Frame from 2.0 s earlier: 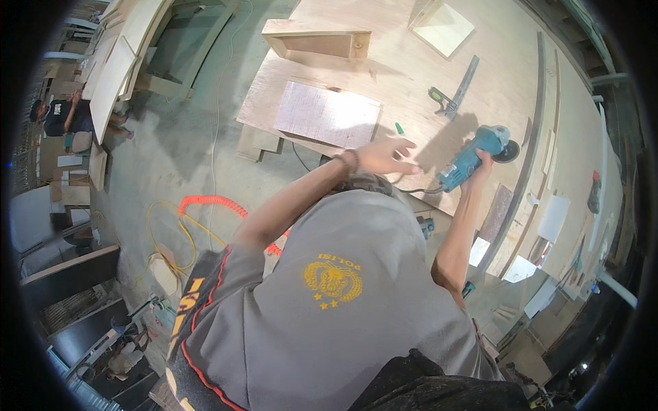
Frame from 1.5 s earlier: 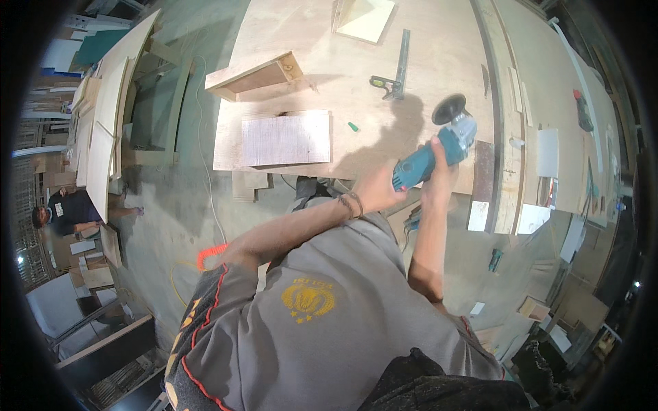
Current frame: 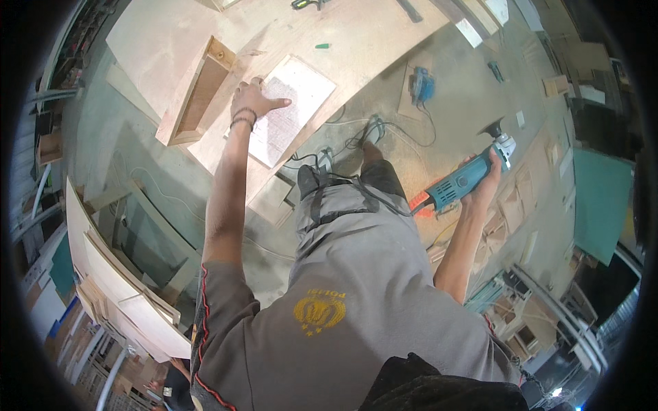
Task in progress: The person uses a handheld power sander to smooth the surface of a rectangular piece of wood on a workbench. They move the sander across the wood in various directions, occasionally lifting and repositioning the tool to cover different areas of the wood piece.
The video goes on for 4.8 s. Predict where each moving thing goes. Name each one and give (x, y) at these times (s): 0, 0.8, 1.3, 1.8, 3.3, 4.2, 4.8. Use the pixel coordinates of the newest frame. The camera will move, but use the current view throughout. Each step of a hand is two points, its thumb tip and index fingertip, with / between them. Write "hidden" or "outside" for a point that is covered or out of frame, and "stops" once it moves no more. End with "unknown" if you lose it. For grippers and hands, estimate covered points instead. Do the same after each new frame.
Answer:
teal angle grinder with sanding disc: (468, 176) (461, 216) (464, 207) (455, 177) (376, 161) (372, 159) (363, 157)
shallow plywood box with pale back: (281, 110) (285, 118) (287, 122) (331, 77) (322, 78) stops
left hand: (287, 104)/(257, 83) (299, 136)/(271, 79) (292, 116)/(261, 88) (318, 88)/(313, 57) (315, 88)/(306, 65) stops
right hand: (493, 151)/(483, 153) (488, 202)/(477, 200) (492, 193)/(479, 190) (474, 160)/(460, 160) (383, 138)/(366, 139) (378, 137)/(360, 141) (369, 134)/(353, 139)

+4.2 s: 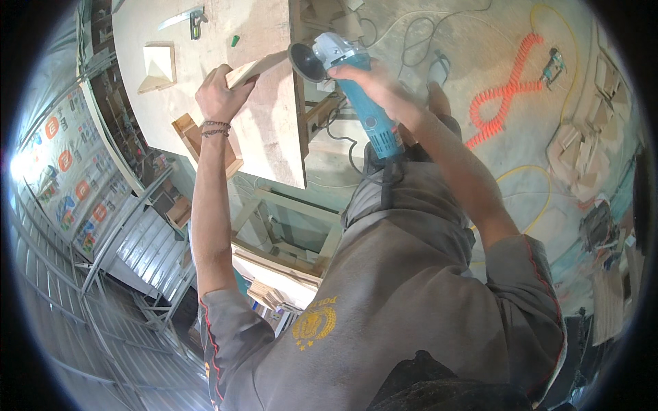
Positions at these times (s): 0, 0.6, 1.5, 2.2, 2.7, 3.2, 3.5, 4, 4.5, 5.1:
teal angle grinder with sanding disc: (358, 90) (362, 87) (368, 85) (374, 76) (374, 76) (375, 75) (371, 79) (369, 79) stops
left hand: (255, 77)/(232, 72) (253, 76)/(231, 77) (256, 77)/(233, 72) (256, 69)/(240, 57) (258, 67)/(241, 53) stops
right hand: (333, 70)/(337, 80) (338, 67)/(343, 74) (346, 63)/(356, 77) (353, 53)/(359, 62) (352, 53)/(358, 62) (353, 54)/(358, 61) (350, 57)/(355, 64) (347, 58)/(353, 65) (344, 61)/(352, 67) (340, 59)/(350, 67)

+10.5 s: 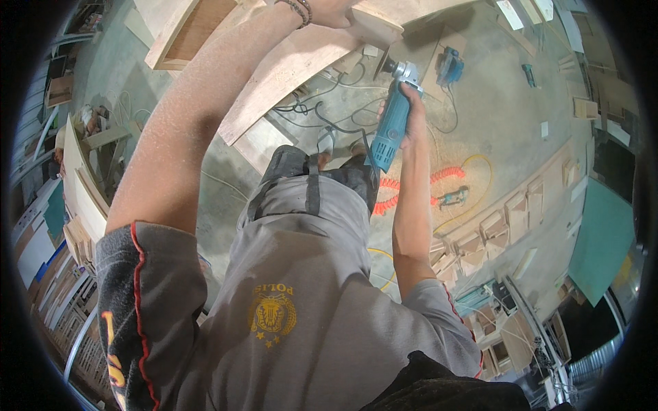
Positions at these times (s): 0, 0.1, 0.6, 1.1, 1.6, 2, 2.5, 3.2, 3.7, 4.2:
teal angle grinder with sanding disc: (395, 113) (396, 114) (392, 113) (398, 111) (401, 110) (390, 115) (413, 136) (396, 110) stops
right hand: (405, 85)/(389, 94) (406, 85)/(391, 94) (403, 85)/(388, 94) (408, 86)/(392, 93) (412, 82)/(395, 91) (401, 90)/(386, 99) (426, 111)/(409, 117) (407, 83)/(390, 91) (405, 83)/(387, 93) (410, 84)/(393, 93)

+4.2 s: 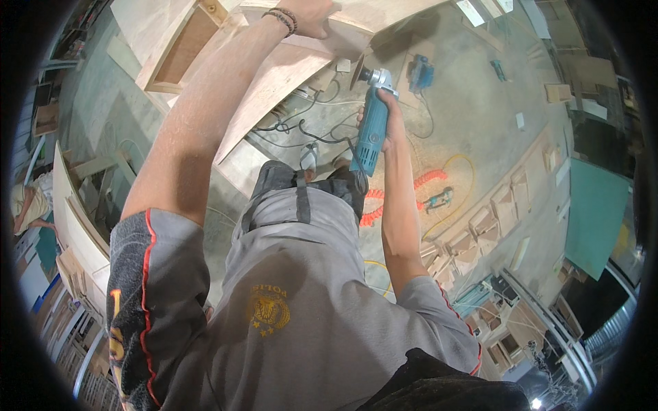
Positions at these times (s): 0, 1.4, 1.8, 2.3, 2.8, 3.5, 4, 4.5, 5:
teal angle grinder with sanding disc: (373, 117) (403, 149) (406, 157) (394, 141) (353, 132) (379, 89) (371, 90) (363, 94) (361, 91)
shallow plywood box with pale back: (314, 20) (291, 58) (286, 60) (294, 61) stops
left hand: (322, 31)/(322, 16) (307, 72)/(310, 55) (307, 53)/(313, 38) (317, 36)/(314, 30) (311, 39)/(307, 34) stops
right hand: (382, 90)/(367, 100) (408, 126)/(399, 136) (412, 136)/(404, 143) (380, 140)/(402, 135) (347, 148)/(365, 122) (365, 101)/(390, 87) (356, 106)/(381, 90) (354, 107)/(378, 90) (351, 107)/(375, 90)

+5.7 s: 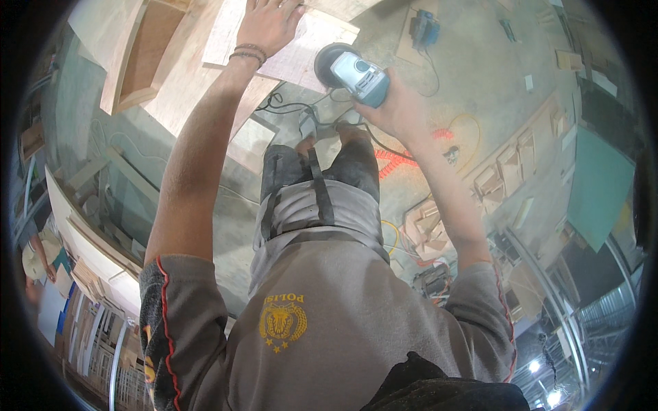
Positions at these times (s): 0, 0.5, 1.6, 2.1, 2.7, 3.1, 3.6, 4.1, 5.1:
teal angle grinder with sanding disc: (365, 82) (352, 106) (372, 91) (360, 101) (355, 119) (413, 121) (443, 177) (442, 175) (367, 116)
shallow plywood box with pale back: (282, 44) (281, 43) (283, 42) (283, 41) (281, 40) (278, 37) (271, 40) (294, 30) (294, 56)
left hand: (299, 11)/(297, 6) (300, 10)/(297, 5) (301, 10)/(300, 4) (301, 9)/(300, 1) (299, 10)/(299, 0) (279, 54)/(296, 1) (269, 40)/(266, 8) (266, 58)/(277, 45) outside
right hand: (357, 102)/(383, 76) (345, 128)/(369, 98) (360, 110)/(388, 86) (354, 120)/(380, 92) (345, 135)/(367, 103) (396, 136)/(429, 124) (436, 170)/(447, 172) (437, 167)/(444, 169) (356, 137)/(381, 112)

